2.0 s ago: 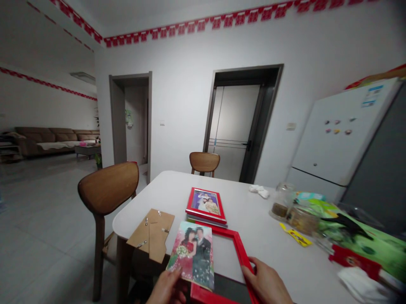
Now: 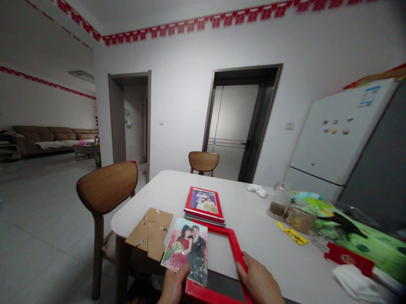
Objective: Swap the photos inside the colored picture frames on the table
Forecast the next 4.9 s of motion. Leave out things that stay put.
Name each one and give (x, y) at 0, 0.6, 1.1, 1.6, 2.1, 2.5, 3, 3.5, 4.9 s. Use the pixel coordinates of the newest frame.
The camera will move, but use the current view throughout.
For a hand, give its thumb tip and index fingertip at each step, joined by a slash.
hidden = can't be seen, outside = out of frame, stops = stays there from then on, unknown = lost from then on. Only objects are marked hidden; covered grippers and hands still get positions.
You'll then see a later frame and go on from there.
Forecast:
photo of couple with red dress: (187, 250) (188, 252) (212, 246) (225, 266) (214, 259) (213, 258) (215, 255) (212, 257) hidden
brown backing board: (151, 231) (151, 231) (151, 231) (151, 231) (151, 231) (151, 231) (151, 231) (151, 231) (209, 257)
left hand: (189, 262)/(187, 253) (191, 264)/(192, 266) (210, 271)/(215, 250) outside/(197, 261) outside/(200, 264) outside/(200, 266) outside/(200, 264) outside/(202, 271) (198, 270)/(206, 257)
right hand: (239, 260)/(237, 254) (227, 254)/(226, 242) (231, 234)/(213, 233) (243, 269)/(234, 251) (228, 257)/(222, 242) (228, 254)/(219, 244) (228, 252)/(221, 241) (225, 250)/(223, 246) (220, 283)/(220, 257)

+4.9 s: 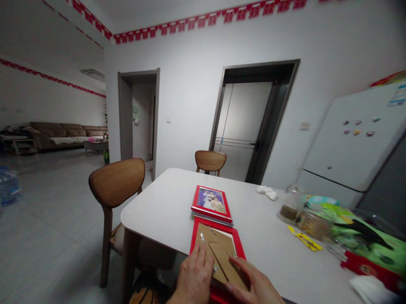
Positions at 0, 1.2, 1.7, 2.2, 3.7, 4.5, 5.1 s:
brown backing board: (218, 255) (216, 258) (217, 259) (217, 258) (215, 245) (210, 255) (210, 255)
left hand: (206, 267)/(214, 255) outside/(208, 270) outside/(209, 284) (210, 300)/(210, 274) (208, 302)/(208, 262) outside/(207, 265) outside/(209, 264)
right hand: (229, 281)/(229, 256) (231, 257)/(228, 255) (235, 253)/(228, 252) (236, 257)/(228, 258) (207, 247)/(199, 242) (210, 226)/(210, 230) (210, 225)/(211, 228)

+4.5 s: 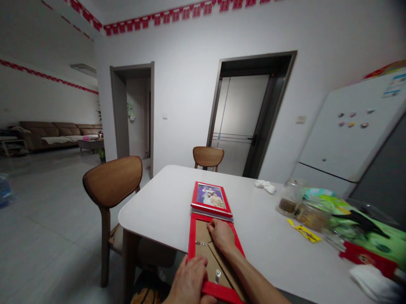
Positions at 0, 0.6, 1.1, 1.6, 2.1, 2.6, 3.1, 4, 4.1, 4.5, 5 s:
red picture frame: (214, 254) (215, 255) (214, 253) (257, 248) (289, 248) (272, 242) stops
photo of couple with red dress: hidden hidden hidden hidden (289, 247) (272, 241) stops
brown backing board: (211, 253) (211, 253) (210, 249) (248, 239) hidden hidden hidden hidden hidden hidden hidden
red picture frame: (211, 198) (211, 198) (211, 198) (211, 198) (211, 198) (211, 198) (210, 199) (212, 255) (212, 255) (211, 256) (214, 257)
left hand: outside/(208, 265) outside/(210, 263) (216, 282)/(221, 280) (251, 289)/(250, 271) (267, 262)/(259, 237) (246, 256)/(242, 237) (210, 219)/(207, 221) unknown
right hand: (211, 224)/(210, 227) (210, 223)/(212, 225) (212, 218)/(214, 225) (247, 256)/(234, 254) (303, 244)/(298, 240) (276, 229)/(274, 226) (215, 216)/(211, 212) (235, 252)/(235, 233) (233, 254)/(232, 234) (235, 257)/(228, 243) (230, 247)/(226, 249)

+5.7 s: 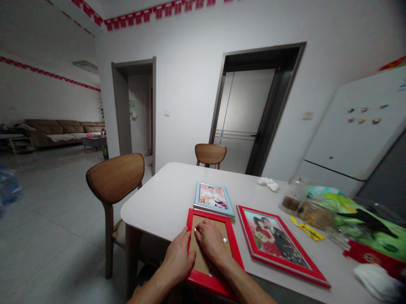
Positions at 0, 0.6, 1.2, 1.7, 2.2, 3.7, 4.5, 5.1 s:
red picture frame: (214, 249) (213, 250) (213, 249) (214, 250) (218, 257) (219, 251) (216, 248) (220, 248)
purple wedding photo: hidden hidden hidden hidden (223, 258) (188, 231) (189, 239) (183, 214)
brown backing board: (214, 247) (210, 248) (212, 246) (213, 248) (194, 231) (163, 223) stops
left hand: (192, 252)/(192, 231) (192, 251)/(192, 231) (191, 250)/(194, 232) (197, 250)/(195, 231) (178, 222)/(179, 229) (179, 234)/(181, 217) (176, 268)/(184, 241) (177, 225)/(182, 216)
right hand: (197, 230)/(197, 235) (210, 227)/(207, 219) (214, 265)/(206, 253) (221, 253)/(213, 237) (220, 242)/(218, 230) (241, 250)/(244, 236) (241, 254)/(240, 247) (227, 246)/(223, 239)

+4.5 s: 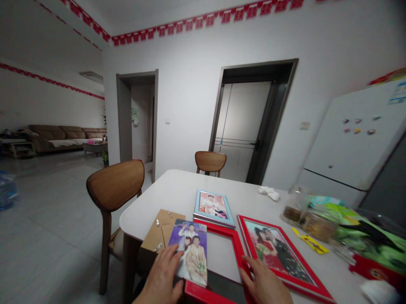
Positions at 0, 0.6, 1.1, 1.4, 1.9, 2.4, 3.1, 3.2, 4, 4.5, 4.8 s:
purple wedding photo: (189, 250) (183, 223) (224, 253) (224, 261) (222, 261) (221, 261) (223, 261) (223, 261) hidden hidden hidden
brown backing board: (160, 231) (160, 231) (160, 231) (160, 231) (160, 231) (160, 231) (163, 231) (165, 229) (225, 262) (216, 259) (216, 259)
left hand: (175, 281)/(183, 252) (176, 235)/(181, 225) (201, 254)/(197, 236) (204, 295)/(207, 262) outside/(214, 271) (217, 289)/(222, 286) (153, 251)/(160, 236) (156, 246)/(164, 238) (220, 295)/(224, 277) outside/(210, 272) outside/(208, 273)
right hand: (242, 267)/(241, 259) (227, 258)/(224, 250) (240, 246)/(233, 236) (236, 249)/(226, 239) (235, 247)/(231, 248) (233, 253)/(236, 253) (176, 255)/(178, 238) (169, 251)/(172, 236) unknown

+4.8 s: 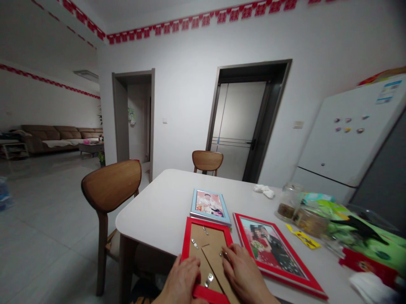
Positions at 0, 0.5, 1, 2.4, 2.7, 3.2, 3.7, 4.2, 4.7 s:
red picture frame: (209, 258) (209, 259) (209, 257) (208, 256) (208, 257) (208, 257) (215, 249) (257, 227) (279, 244)
purple wedding photo: hidden hidden hidden hidden hidden hidden hidden (253, 226) (276, 242)
brown backing board: (209, 257) (209, 257) (209, 253) (208, 253) (208, 254) (208, 253) (216, 247) hidden hidden
left hand: outside/(203, 271) outside/(202, 264) outside/(202, 264) outside/(202, 278) outside/(200, 279) outside/(202, 274) (212, 295)/(215, 270) (261, 250)/(245, 230) unknown
right hand: (226, 257)/(221, 252) (224, 256)/(217, 257) (200, 249)/(192, 250) (214, 298)/(205, 288) outside/(201, 290) outside/(206, 287) (239, 260)/(229, 258) (285, 243)/(279, 236) (303, 244)/(296, 235)

